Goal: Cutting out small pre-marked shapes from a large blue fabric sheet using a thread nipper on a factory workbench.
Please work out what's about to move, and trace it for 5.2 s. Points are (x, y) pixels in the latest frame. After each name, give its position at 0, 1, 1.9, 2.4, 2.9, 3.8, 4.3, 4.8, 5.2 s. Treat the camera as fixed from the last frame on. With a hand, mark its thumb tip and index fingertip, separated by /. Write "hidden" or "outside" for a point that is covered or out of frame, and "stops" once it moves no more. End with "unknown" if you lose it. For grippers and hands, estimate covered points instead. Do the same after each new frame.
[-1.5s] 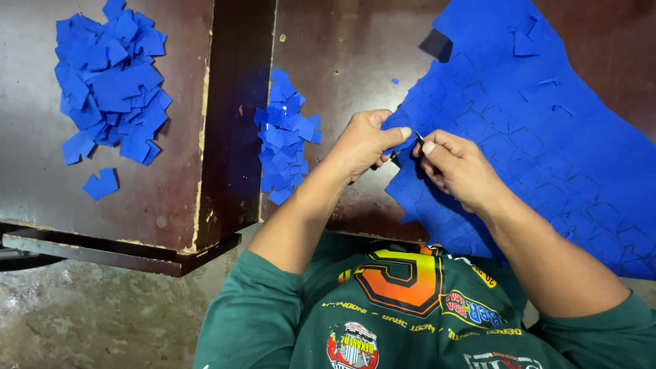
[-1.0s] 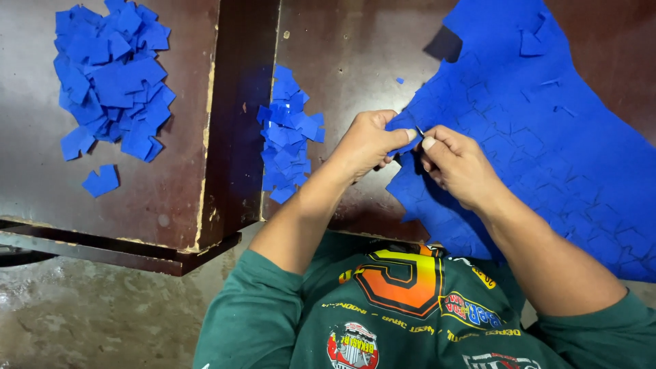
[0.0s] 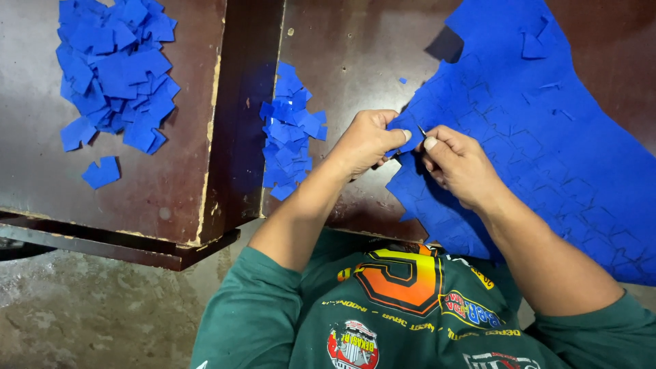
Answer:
red-handled thread nipper: (424, 136) (419, 130) (418, 127) (418, 124) (459, 110) (482, 124) (479, 134) (478, 127) (474, 120)
large blue fabric sheet: (535, 150) (527, 147) (525, 147) (524, 148) (532, 164) stops
small blue fabric cutout: hidden hidden hidden (402, 146) (432, 111) (432, 125) (435, 121) (434, 96) (437, 117)
left hand: (404, 137)/(406, 139) (404, 130)/(404, 138) (409, 128)/(403, 145) (404, 130)/(402, 142) (420, 100)/(423, 92) (421, 107)/(425, 101) (423, 111)/(418, 110) (416, 100)/(417, 103) (438, 131)/(437, 126)
right hand: (428, 142)/(416, 150) (423, 135)/(412, 142) (422, 130)/(411, 138) (424, 125)/(414, 133) (438, 114)/(440, 109) (465, 116)/(460, 111) (486, 114)/(461, 104) (476, 116)/(464, 107) (448, 127)/(454, 109)

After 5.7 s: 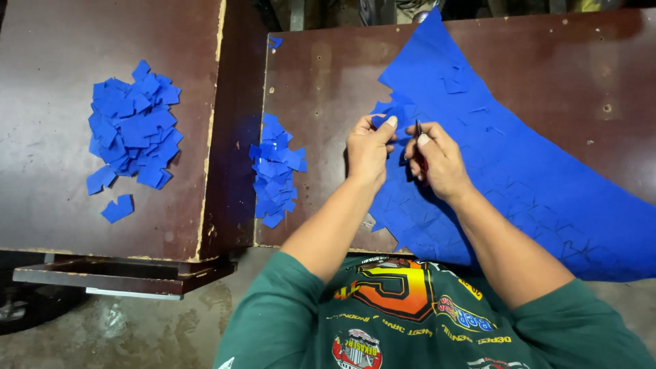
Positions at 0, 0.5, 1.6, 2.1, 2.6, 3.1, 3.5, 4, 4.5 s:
red-handled thread nipper: (419, 138) (416, 135) (414, 135) (415, 135) (418, 132) (421, 132) (421, 130) (427, 128) (443, 134)
small blue fabric cutout: (395, 116) (399, 113) (398, 122) (398, 122) (401, 123) (405, 125) (406, 126) (406, 126) (418, 136)
left hand: (394, 119)/(387, 120) (400, 119)/(390, 118) (401, 123)/(398, 124) (402, 124)/(399, 125) (406, 129)/(402, 129) (409, 132)/(404, 131) stops
right hand: (421, 138)/(407, 132) (418, 136)/(403, 136) (416, 135)/(405, 141) (416, 135)/(406, 141) (419, 133)/(409, 142) (418, 133)/(412, 146) (420, 132)/(413, 146) (429, 128)/(419, 134) (423, 136)/(432, 128)

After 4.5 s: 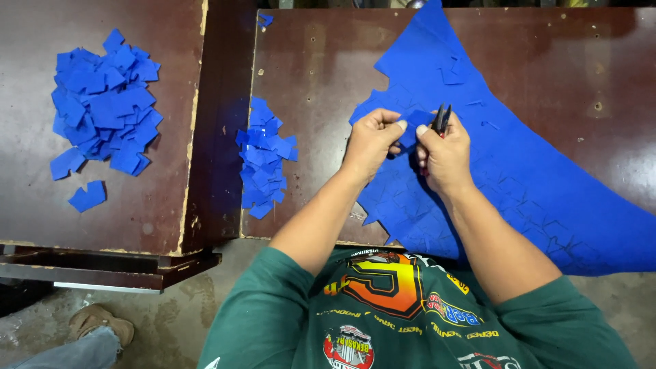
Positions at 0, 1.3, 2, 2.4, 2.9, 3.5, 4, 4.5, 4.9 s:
red-handled thread nipper: (440, 126) (438, 136) (415, 134) (415, 134) (416, 135) (419, 132) (433, 141) (451, 134) (445, 135)
small blue fabric cutout: (414, 127) (396, 108) (399, 111) (399, 111) (400, 111) (404, 115) (412, 120) (426, 132) (419, 128)
left hand: (403, 126)/(402, 121) (391, 113)/(394, 115) (402, 118)/(402, 117) (401, 118)/(401, 117) (405, 120)/(403, 117) (407, 124)/(405, 120) (409, 131)/(405, 119) (419, 145)/(416, 140) (410, 137)/(413, 135)
right hand: (419, 127)/(428, 120) (443, 125)/(434, 114) (418, 136)/(406, 142) (418, 136)/(407, 142) (419, 135)/(407, 142) (421, 135)/(412, 145) (437, 126)/(422, 131) (436, 128)/(442, 128) (431, 130)/(437, 131)

